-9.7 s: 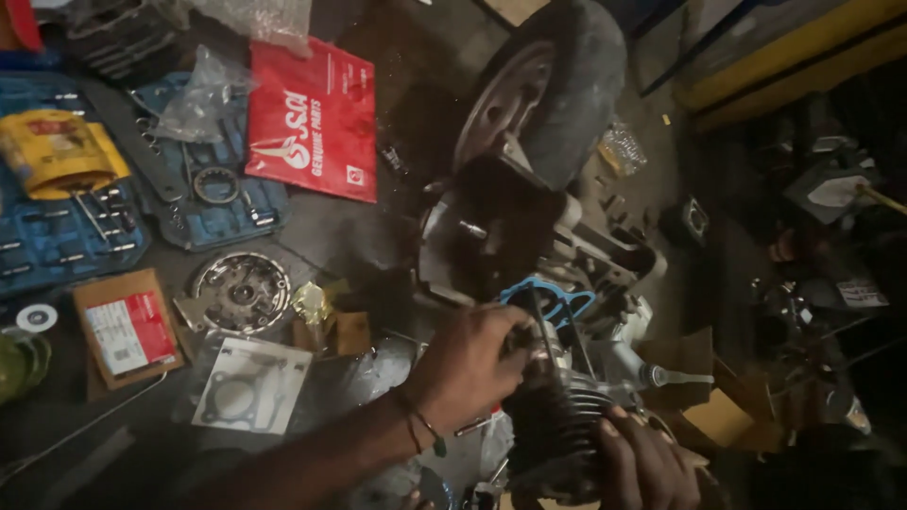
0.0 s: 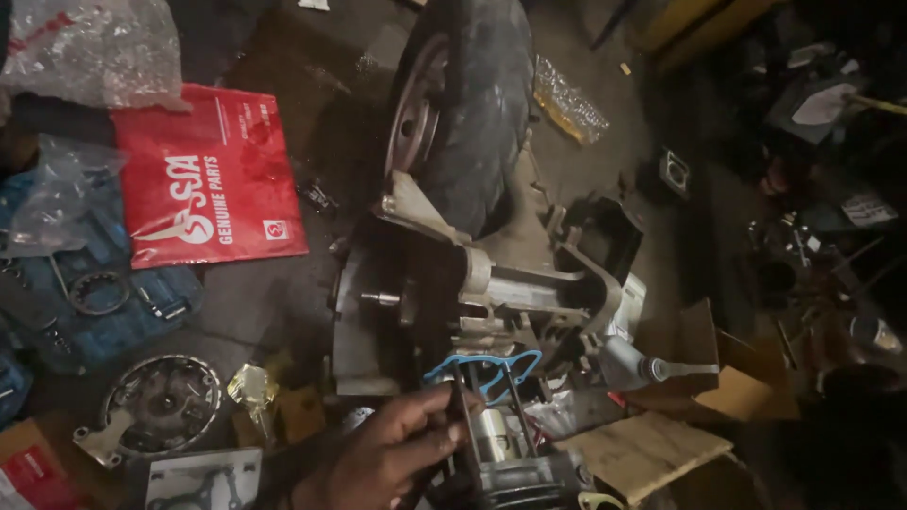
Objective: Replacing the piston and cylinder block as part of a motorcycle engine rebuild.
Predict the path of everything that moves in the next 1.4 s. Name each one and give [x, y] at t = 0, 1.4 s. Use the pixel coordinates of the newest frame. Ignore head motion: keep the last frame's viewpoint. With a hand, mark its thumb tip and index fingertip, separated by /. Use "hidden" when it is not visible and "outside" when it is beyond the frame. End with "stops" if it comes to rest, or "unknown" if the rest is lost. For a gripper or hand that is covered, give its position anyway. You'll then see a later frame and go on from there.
left hand: [457, 436]/[482, 412] [473, 463]/[499, 414]
right hand: [685, 504]/[671, 482] [517, 407]/[505, 400]

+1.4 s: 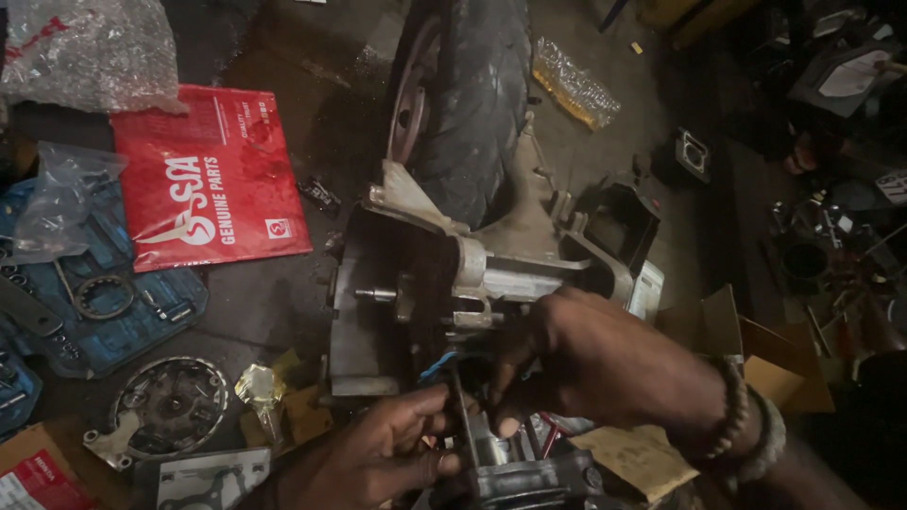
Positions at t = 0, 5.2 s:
left hand: [459, 465]/[491, 411] [436, 447]/[478, 422]

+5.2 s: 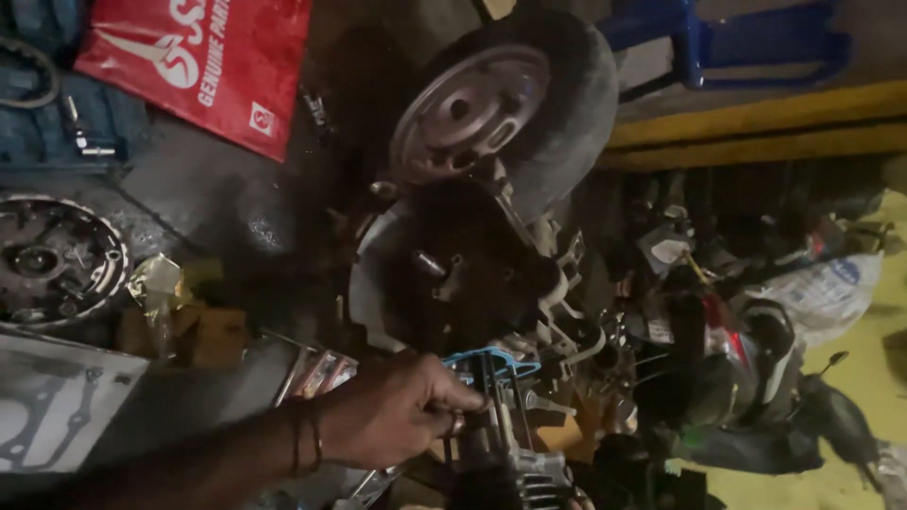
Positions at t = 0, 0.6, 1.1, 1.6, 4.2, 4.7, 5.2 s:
black finned cylinder block: hidden hidden [512, 476] [512, 476] hidden hidden [508, 397]
silver piston: [478, 429] [498, 427] [506, 398] hidden [534, 318] [540, 313] [527, 319]
left hand: [444, 424]/[483, 412] [473, 422]/[501, 410] [452, 416]/[466, 378] [410, 263]/[400, 287] [525, 310]/[532, 311] [528, 308]/[541, 307] [509, 319]/[512, 324]

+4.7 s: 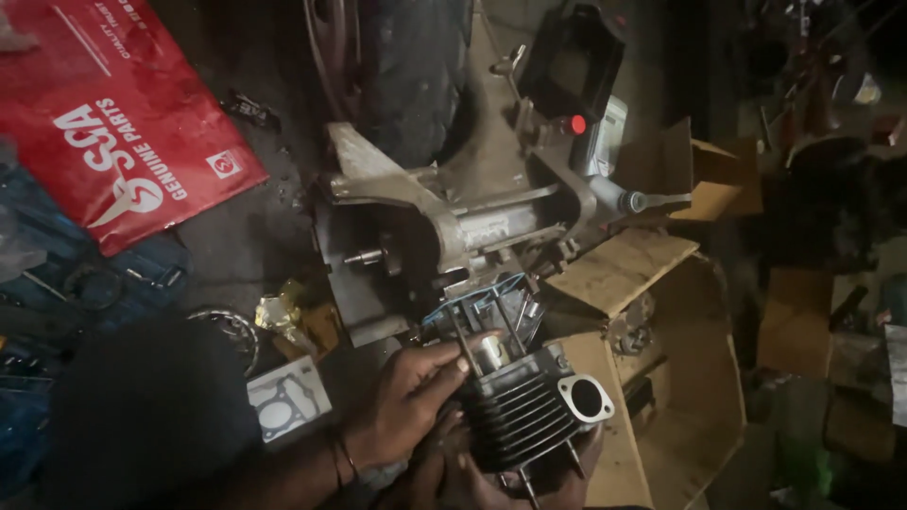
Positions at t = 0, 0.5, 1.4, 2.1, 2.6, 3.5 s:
black finned cylinder block: hidden [523, 400] [521, 393] [520, 384] [506, 365] [514, 346]
left hand: [466, 367]/[496, 334] [455, 383]/[487, 345] [496, 451]/[469, 327] [504, 448]/[481, 331] [501, 437]/[459, 315] [491, 403]/[413, 259]

